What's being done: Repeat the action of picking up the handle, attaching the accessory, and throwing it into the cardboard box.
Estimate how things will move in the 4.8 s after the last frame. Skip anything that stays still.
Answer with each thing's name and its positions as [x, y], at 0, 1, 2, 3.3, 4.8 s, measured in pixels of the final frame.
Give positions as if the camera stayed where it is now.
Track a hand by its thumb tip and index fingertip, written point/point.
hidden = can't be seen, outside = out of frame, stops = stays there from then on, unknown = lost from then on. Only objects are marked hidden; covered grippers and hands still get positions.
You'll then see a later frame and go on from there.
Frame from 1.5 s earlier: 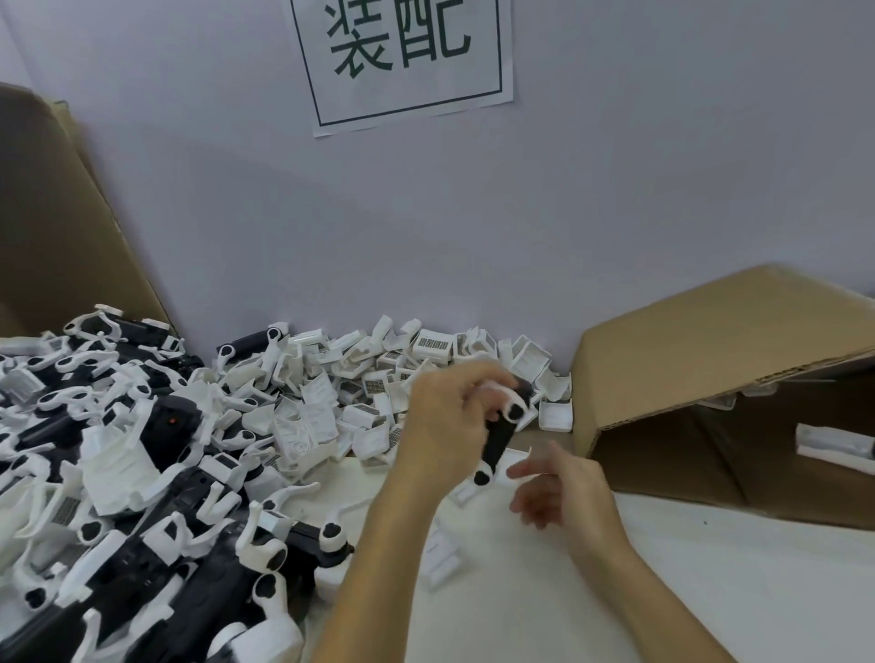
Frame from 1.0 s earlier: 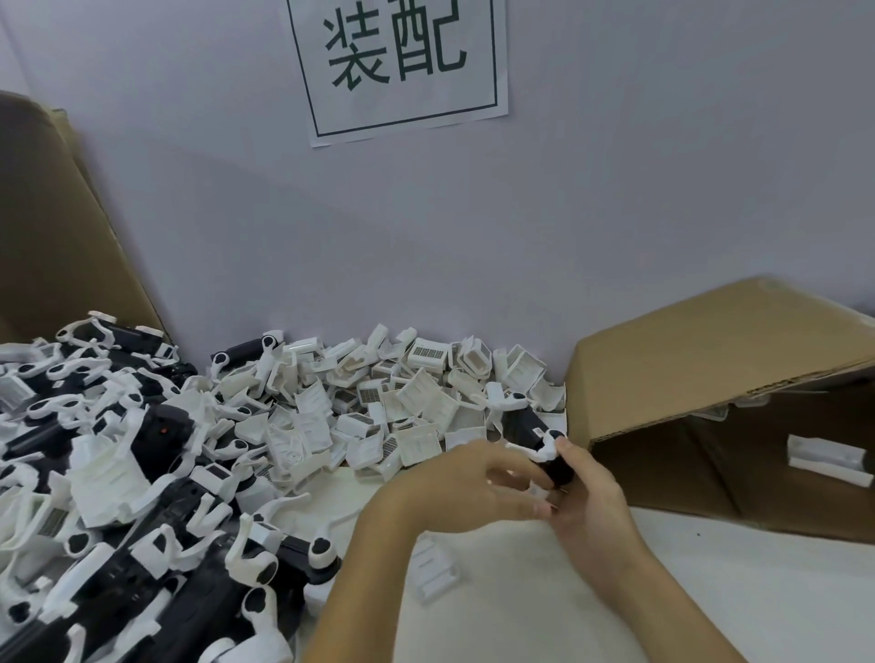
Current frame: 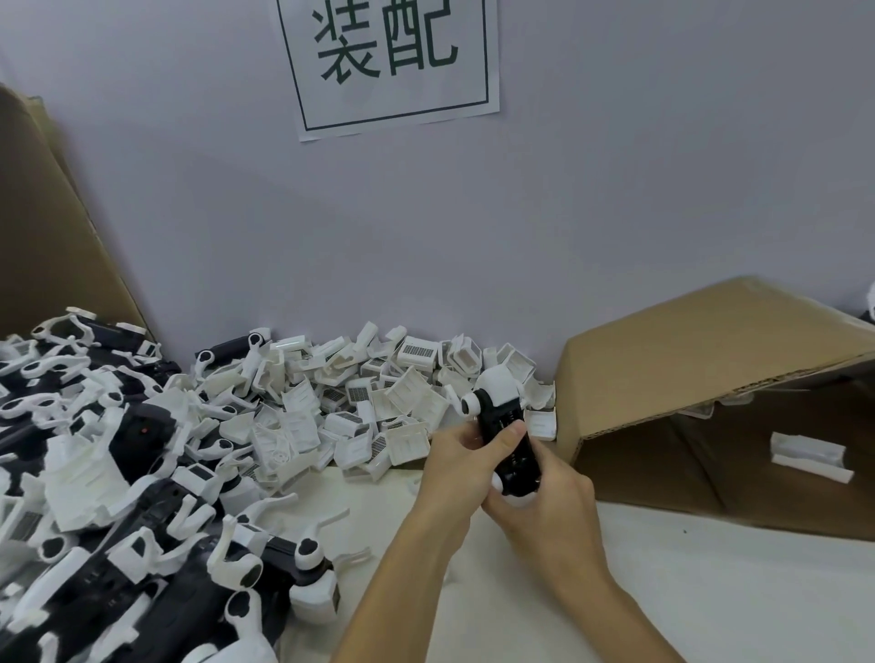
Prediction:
black handle with white arms: [507, 437] [517, 467] [467, 431] [482, 437] [427, 421]
left hand: [520, 422]/[520, 422] [514, 490]/[531, 463] [444, 413]/[482, 411] [465, 419]/[487, 415] [425, 407]/[442, 410]
right hand: [477, 485]/[496, 456] [509, 440]/[528, 423] [477, 485]/[468, 469] [487, 482]/[476, 473] [499, 477]/[484, 486]

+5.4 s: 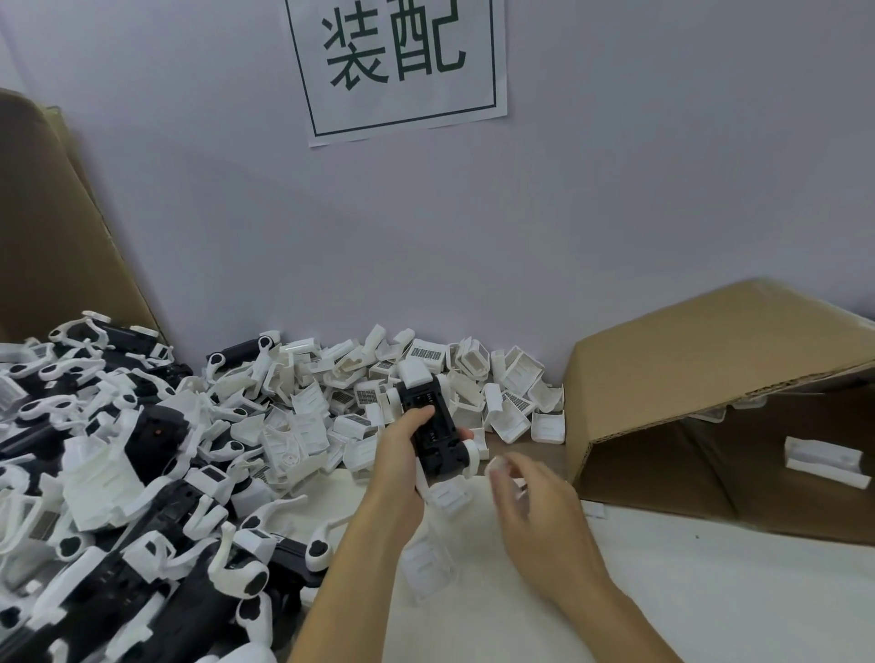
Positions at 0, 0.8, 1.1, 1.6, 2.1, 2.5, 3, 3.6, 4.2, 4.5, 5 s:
black handle with white arms: [432, 425] [447, 430] [444, 428] [499, 450] [513, 456] [503, 463] [513, 464] [515, 464] [528, 467] [530, 467] [523, 463]
white cover with grid pattern: [509, 478] [526, 495] [517, 498] [524, 451] [527, 456] [509, 459] [515, 466] [516, 465] [528, 467] [530, 467] [525, 461]
left hand: [434, 409]/[450, 414] [447, 415]/[459, 412] [445, 413]/[452, 406] [498, 412]/[511, 400] [536, 439]/[541, 422] [511, 432]/[526, 436] [521, 428]/[536, 443] [538, 430]/[535, 446] [521, 424]/[543, 450] [522, 425]/[549, 445] [518, 429]/[542, 444]
right hand: [493, 463]/[484, 458] [503, 468]/[517, 461] [500, 492]/[524, 459] [508, 448]/[534, 410] [516, 460]/[537, 417] [518, 453]/[518, 443] [527, 446]/[506, 448] [532, 444]/[502, 446] [543, 431]/[506, 453] [542, 432]/[507, 452] [537, 434]/[503, 449]

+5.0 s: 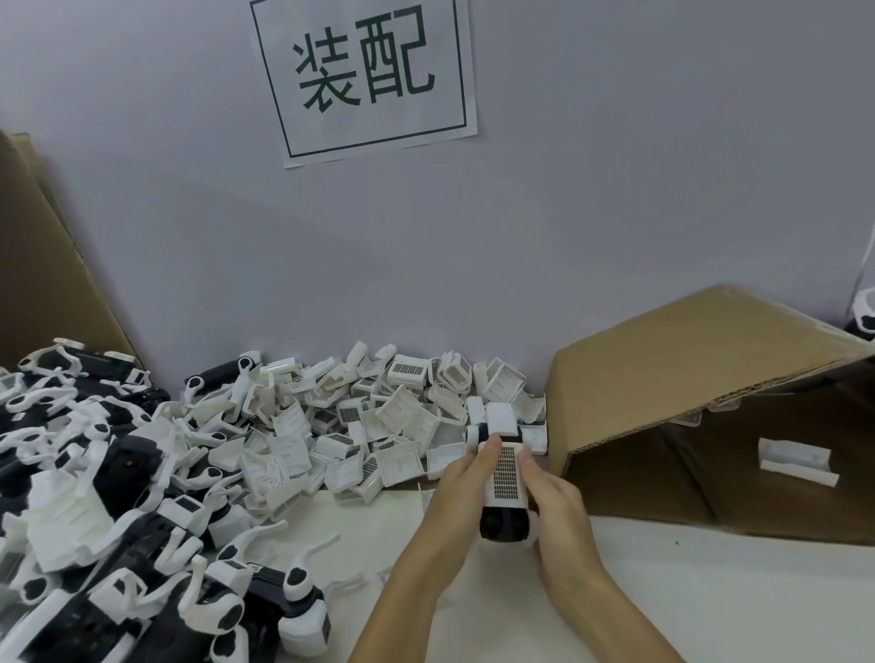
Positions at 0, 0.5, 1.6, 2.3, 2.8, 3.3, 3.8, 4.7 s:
black handle with white arms: [503, 477] [497, 475] [471, 443] [465, 444] [504, 474] [510, 467] [428, 446] [476, 443]
white cover with grid pattern: [505, 474] [497, 471] [470, 435] [468, 438] [509, 494] [504, 491] [417, 437] [469, 429]
left hand: [498, 443]/[521, 457] [505, 473]/[513, 463] [476, 435]/[483, 437] [469, 442]/[474, 436] [498, 496]/[524, 468] [525, 492]/[515, 462] [413, 412]/[439, 411] [480, 432]/[488, 446]
right hand: [515, 447]/[482, 464] [502, 458]/[478, 461] [473, 482]/[491, 450] [459, 493]/[470, 456] [483, 472]/[497, 460] [493, 459]/[503, 450] [526, 464]/[524, 436] [460, 480]/[484, 421]

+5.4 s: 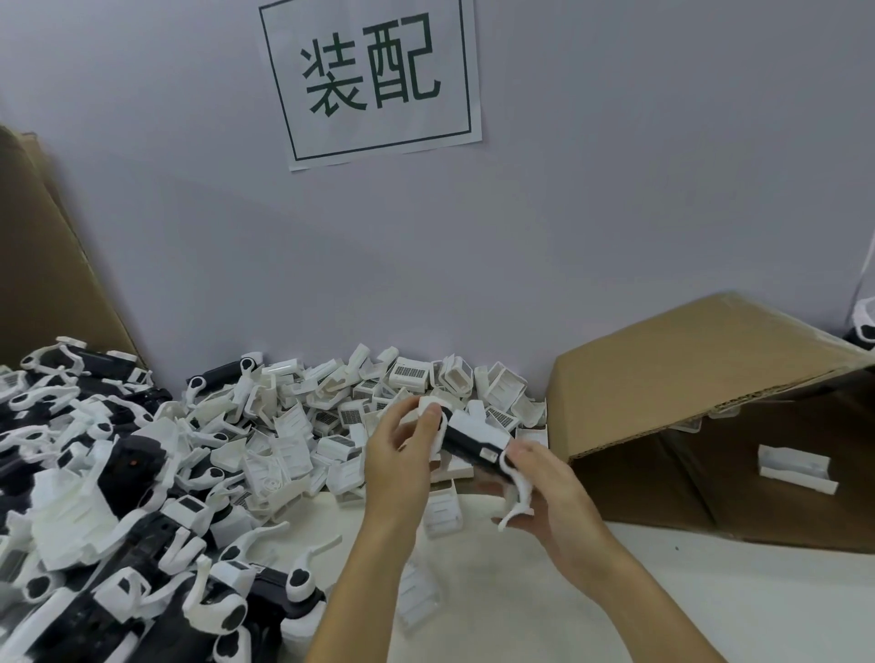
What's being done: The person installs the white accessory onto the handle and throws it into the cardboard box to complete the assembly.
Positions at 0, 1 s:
black handle with white arms: [473, 440] [665, 295]
left hand: [430, 402]/[425, 392] [359, 443]/[379, 436]
right hand: [497, 450]/[484, 445] [710, 306]/[651, 305]

